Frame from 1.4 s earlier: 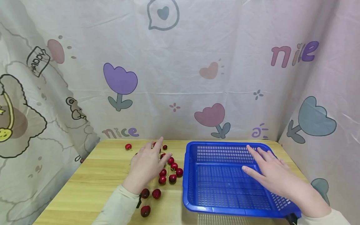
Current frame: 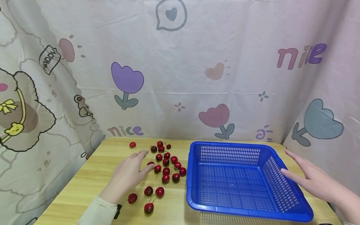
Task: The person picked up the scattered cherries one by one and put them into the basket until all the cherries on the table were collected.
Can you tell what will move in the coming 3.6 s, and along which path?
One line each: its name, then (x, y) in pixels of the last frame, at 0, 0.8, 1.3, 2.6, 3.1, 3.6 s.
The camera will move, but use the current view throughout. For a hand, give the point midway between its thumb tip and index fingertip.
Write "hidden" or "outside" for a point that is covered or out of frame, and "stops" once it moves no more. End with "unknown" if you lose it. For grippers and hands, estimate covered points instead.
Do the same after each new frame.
left hand: (147, 159) (138, 172) (136, 180) (132, 190) (129, 194) (128, 198)
right hand: (284, 160) (294, 167) (293, 172) (286, 176) unknown

